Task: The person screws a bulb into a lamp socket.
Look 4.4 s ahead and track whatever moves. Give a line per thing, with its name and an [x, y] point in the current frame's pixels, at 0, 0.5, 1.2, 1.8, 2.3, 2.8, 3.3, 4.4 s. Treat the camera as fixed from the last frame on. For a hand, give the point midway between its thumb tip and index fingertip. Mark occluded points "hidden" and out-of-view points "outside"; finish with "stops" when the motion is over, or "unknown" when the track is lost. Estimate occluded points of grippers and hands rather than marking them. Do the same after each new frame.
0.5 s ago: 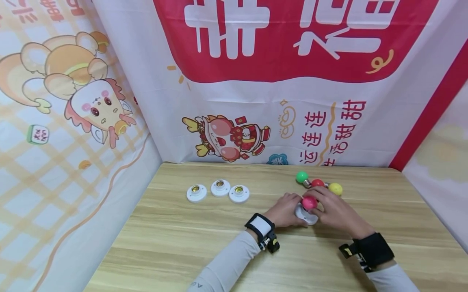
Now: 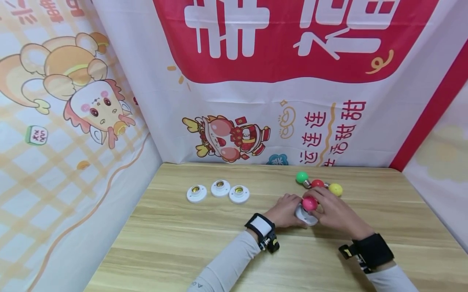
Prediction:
left hand: [304, 213] [296, 214] [272, 196] [250, 183] [241, 183] [240, 188] [241, 193] [241, 195]
right hand: [303, 204] [302, 203] [305, 190] [316, 184] [327, 185] [328, 186] stops

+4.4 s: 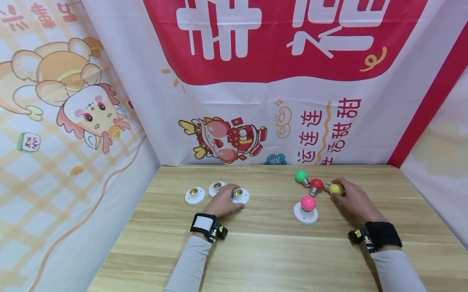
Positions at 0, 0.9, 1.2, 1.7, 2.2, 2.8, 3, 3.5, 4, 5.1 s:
yellow light bulb: [336, 189] [338, 186] [338, 186] [338, 184] [337, 182] [334, 179] [333, 178] [328, 174] [323, 173] [315, 174]
white lamp socket: [240, 195] [239, 194] [238, 193] [238, 191] [237, 189] [236, 188] [237, 188] [239, 188] [241, 188] [250, 192]
left hand: [239, 196] [238, 194] [238, 193] [237, 190] [237, 189] [236, 188] [236, 188] [239, 188] [242, 188] [250, 193]
right hand: [328, 188] [331, 186] [330, 185] [331, 183] [330, 181] [328, 178] [327, 176] [321, 174] [316, 173] [308, 174]

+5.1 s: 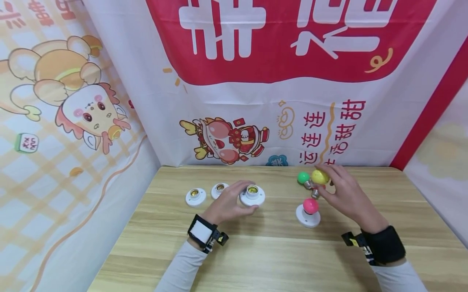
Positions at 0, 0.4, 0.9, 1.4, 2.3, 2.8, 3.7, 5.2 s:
yellow light bulb: [320, 177] [318, 177] [315, 176] [311, 179] [306, 180] [301, 182] [299, 184] [287, 195]
white lamp socket: [252, 195] [257, 196] [262, 198] [265, 201] [269, 203] [271, 204] [279, 205] [281, 210]
left hand: [253, 196] [257, 197] [262, 199] [265, 202] [269, 204] [271, 205] [279, 206] [284, 208]
right hand: [312, 177] [310, 177] [307, 179] [304, 181] [297, 183] [294, 184] [292, 186] [280, 196]

